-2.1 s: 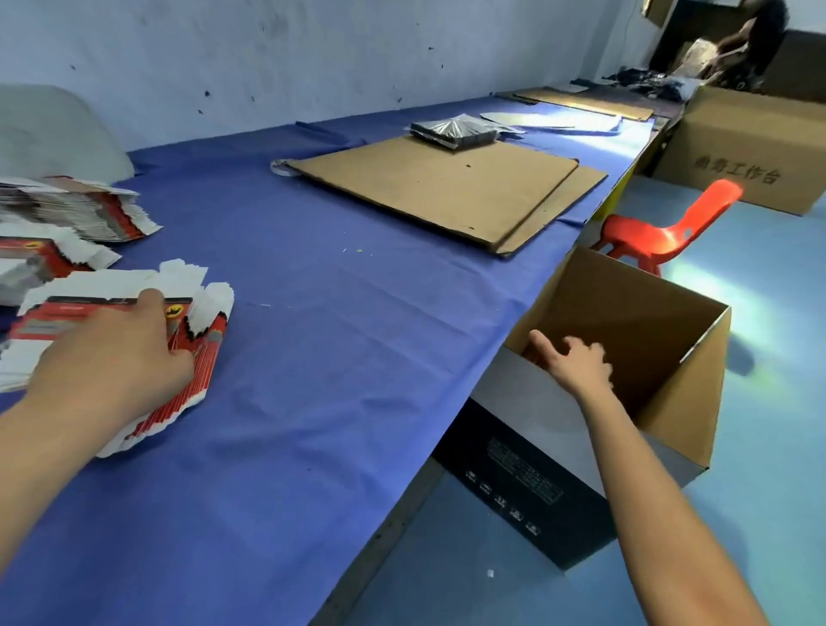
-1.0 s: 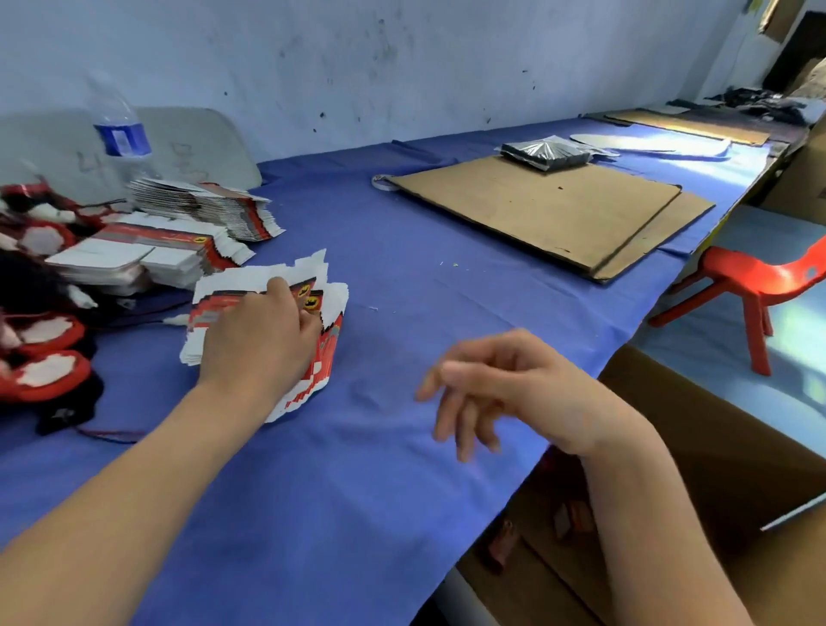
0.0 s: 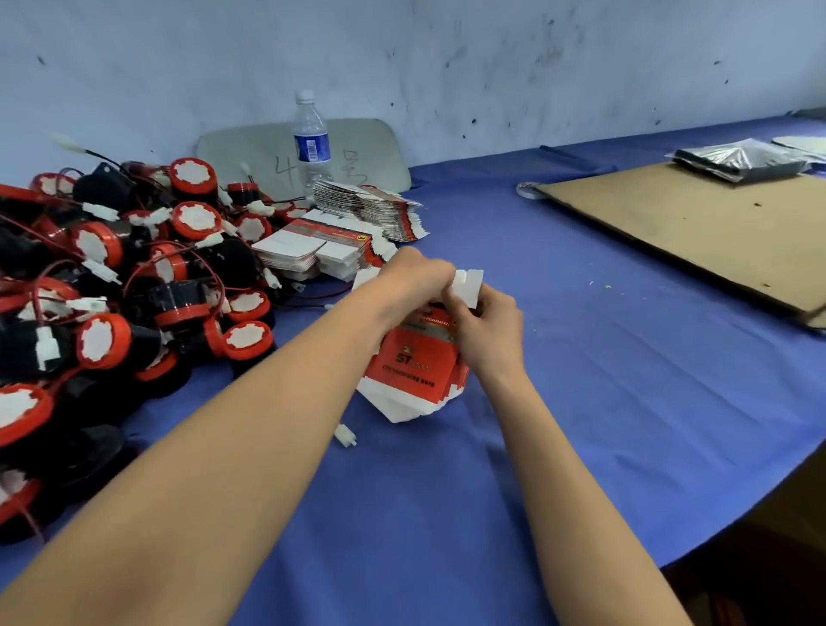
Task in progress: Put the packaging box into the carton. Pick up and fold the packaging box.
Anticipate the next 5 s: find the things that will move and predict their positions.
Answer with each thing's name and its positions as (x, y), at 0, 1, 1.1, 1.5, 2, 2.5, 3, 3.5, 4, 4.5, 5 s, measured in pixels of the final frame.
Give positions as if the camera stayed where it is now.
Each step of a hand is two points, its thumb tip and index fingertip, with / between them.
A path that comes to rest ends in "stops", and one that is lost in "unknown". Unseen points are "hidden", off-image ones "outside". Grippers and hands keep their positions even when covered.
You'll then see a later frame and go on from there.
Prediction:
red and white packaging box: (419, 303) (443, 310) (373, 346) (306, 403) (328, 416) (314, 433) (307, 443) (312, 435) (315, 422) (325, 411) (322, 414)
left hand: (443, 281)/(438, 285) (387, 320)/(351, 238) (368, 344)/(319, 245) (303, 383)/(290, 349) (323, 402)/(313, 366) (320, 394)/(280, 390) (275, 389)/(315, 384) (284, 398)/(260, 325) (320, 396)/(211, 323) (322, 398)/(235, 320) (330, 406)/(306, 359)
right hand: (446, 289)/(443, 304) (500, 264)/(485, 269) (413, 294)/(392, 290) (338, 339)/(330, 290) (334, 345)/(334, 315) (316, 373)/(329, 322) (333, 356)/(344, 317) (300, 394)/(282, 356) (335, 369)/(300, 347) (347, 353)/(342, 319) (342, 368)/(323, 342)

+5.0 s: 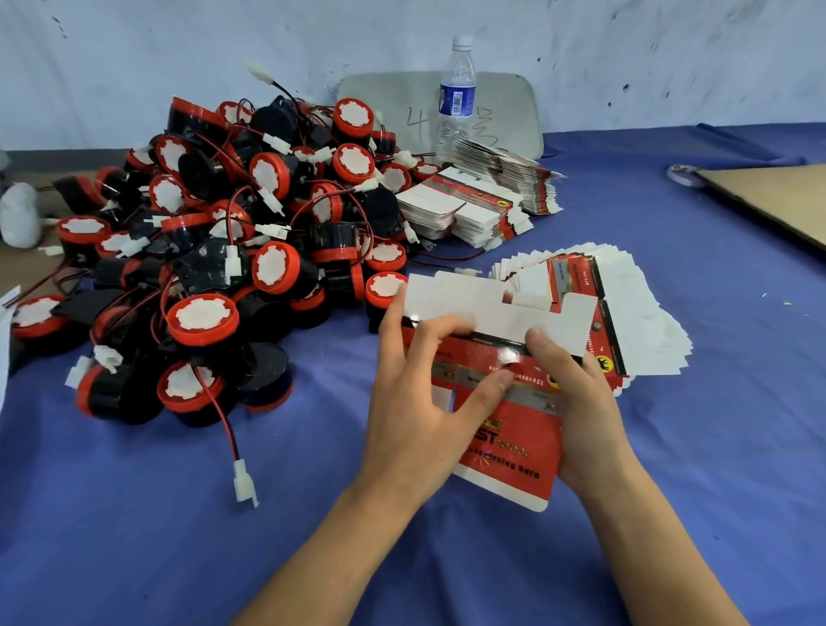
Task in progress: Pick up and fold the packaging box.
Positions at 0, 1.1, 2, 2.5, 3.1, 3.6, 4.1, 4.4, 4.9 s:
red and white packaging box: (497, 381) (474, 393) (473, 382) (480, 372) (458, 408) (455, 456) (441, 457) (439, 455) (429, 434)
left hand: (517, 375)/(488, 321) (455, 337)/(466, 336) (470, 351)/(460, 336) (475, 340)/(421, 242) (416, 359)/(424, 316) (406, 459)/(438, 393) (449, 455)/(458, 392) (452, 468)/(434, 408) (488, 480)/(434, 401)
right hand: (523, 338)/(502, 307) (515, 348)/(491, 324) (492, 353)/(492, 333) (513, 343)/(549, 262) (494, 366)/(495, 293) (481, 442)/(499, 383) (468, 431)/(477, 369) (466, 450)/(461, 412) (511, 428)/(452, 420)

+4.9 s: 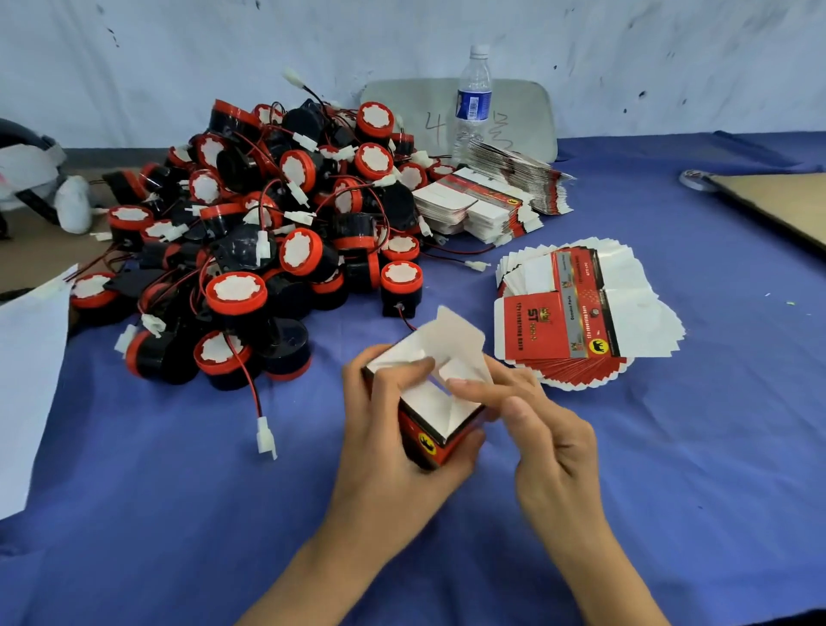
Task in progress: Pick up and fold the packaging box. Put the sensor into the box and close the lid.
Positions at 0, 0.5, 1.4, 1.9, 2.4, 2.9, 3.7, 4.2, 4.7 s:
red and white packaging box: (432, 394) (460, 396) (469, 361) (470, 412) (486, 357) (463, 396) (451, 421) (451, 421) (453, 398)
red and black wired sensor: (236, 299) (236, 299) (236, 299) (236, 299) (240, 294) (283, 260) (593, 321) (489, 383) (457, 401)
left hand: (483, 437)/(437, 363) (483, 449)/(475, 346) (440, 422)/(361, 276) (425, 372)/(434, 339) (285, 307)/(250, 253) (305, 241)/(253, 182) (436, 342)/(462, 320) (415, 363)/(412, 362) (436, 377)/(452, 376)
right hand: (503, 385)/(451, 373) (470, 380)/(470, 346) (491, 361)/(474, 304) (514, 402)/(453, 302) (434, 418)/(402, 347) (410, 463)/(350, 407) (550, 383)/(551, 294) (454, 410)/(473, 324) (453, 406)/(476, 411)

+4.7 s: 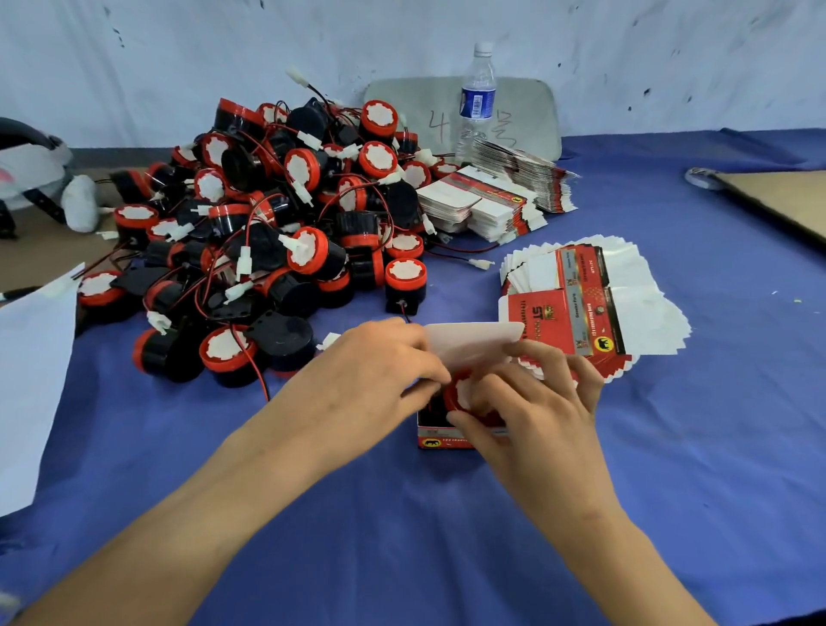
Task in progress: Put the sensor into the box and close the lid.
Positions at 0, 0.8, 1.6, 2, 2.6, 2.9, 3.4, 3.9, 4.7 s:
red and white packaging box: (458, 394) (460, 385) (463, 379) (462, 382) (473, 397) (476, 397) (485, 410) (490, 404) (483, 407)
red and black wired sensor: (462, 398) (455, 394) (445, 406) (457, 407) (477, 407) (477, 407) (477, 407) (477, 407) hidden
left hand: (440, 374)/(456, 373) (441, 376)/(437, 361) (419, 403)/(421, 396) (429, 377)/(422, 373) (418, 365)/(424, 341) (438, 363)/(442, 344) (469, 373)/(489, 362) (513, 410)/(486, 343) (470, 395)/(489, 356)
right hand: (458, 403)/(480, 408) (463, 403)/(478, 415) (440, 406)/(428, 394) (443, 420)/(420, 395) (539, 373)/(536, 347) (511, 381)/(527, 324) (489, 405)/(504, 333) (502, 391)/(500, 329) (500, 364)/(480, 342)

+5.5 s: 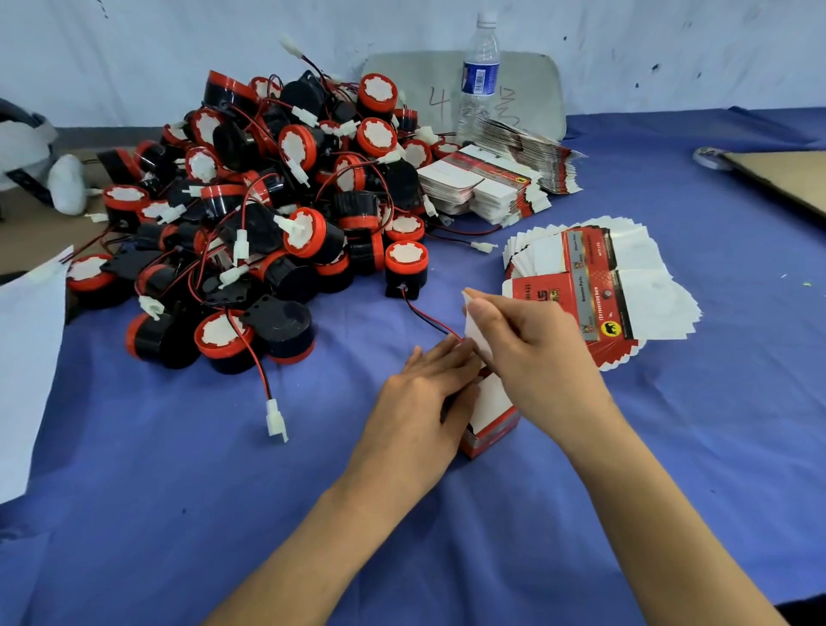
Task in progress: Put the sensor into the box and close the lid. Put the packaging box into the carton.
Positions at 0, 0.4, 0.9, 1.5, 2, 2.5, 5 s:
red and white packaging box: (488, 400) (483, 401) (450, 395) (441, 383) (442, 382) (458, 398) hidden
red and black wired sensor: (283, 329) (283, 329) (283, 329) (283, 329) (283, 329) (283, 329) (347, 282)
left hand: (471, 379)/(493, 344) (472, 380)/(490, 344) (465, 393)/(445, 348) (425, 378)/(432, 365) (418, 369)/(426, 367) (423, 377)/(447, 357) (385, 264)/(349, 207)
right hand: (470, 302)/(454, 297) (482, 314)/(476, 280) (444, 369)/(428, 325) (444, 390)/(434, 358) (441, 390)/(428, 361) (473, 426)/(458, 387) outside

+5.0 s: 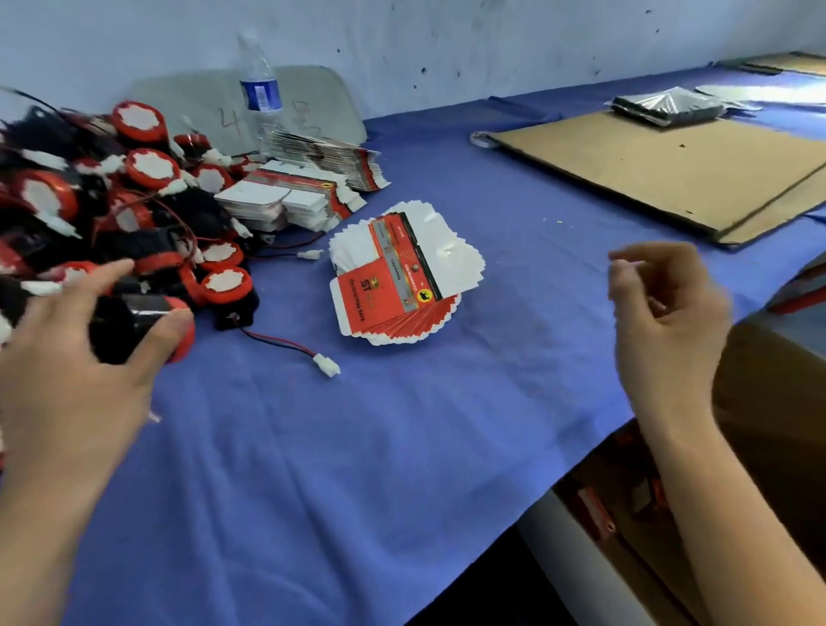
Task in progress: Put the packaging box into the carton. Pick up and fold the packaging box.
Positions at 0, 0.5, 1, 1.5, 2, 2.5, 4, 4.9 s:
red and black wired sensor: (139, 329) (217, 372) stops
red and white packaging box: (403, 265) (394, 268) (401, 267) (432, 242) (470, 177) (355, 325) (325, 373) (338, 356)
left hand: (174, 297)/(114, 249) (331, 353)/(322, 322) (365, 269)/(369, 247) (370, 250)/(380, 222) (376, 258)/(377, 221) (333, 330)/(315, 280) (335, 383)/(297, 324) (355, 368)/(243, 281)
right hand: (617, 256)/(609, 253) (399, 302)/(372, 277) (423, 310)/(399, 285) (484, 245)/(469, 240) (523, 181)/(508, 173) (399, 306)/(382, 299) (323, 376)/(345, 288) (345, 363)/(291, 362)

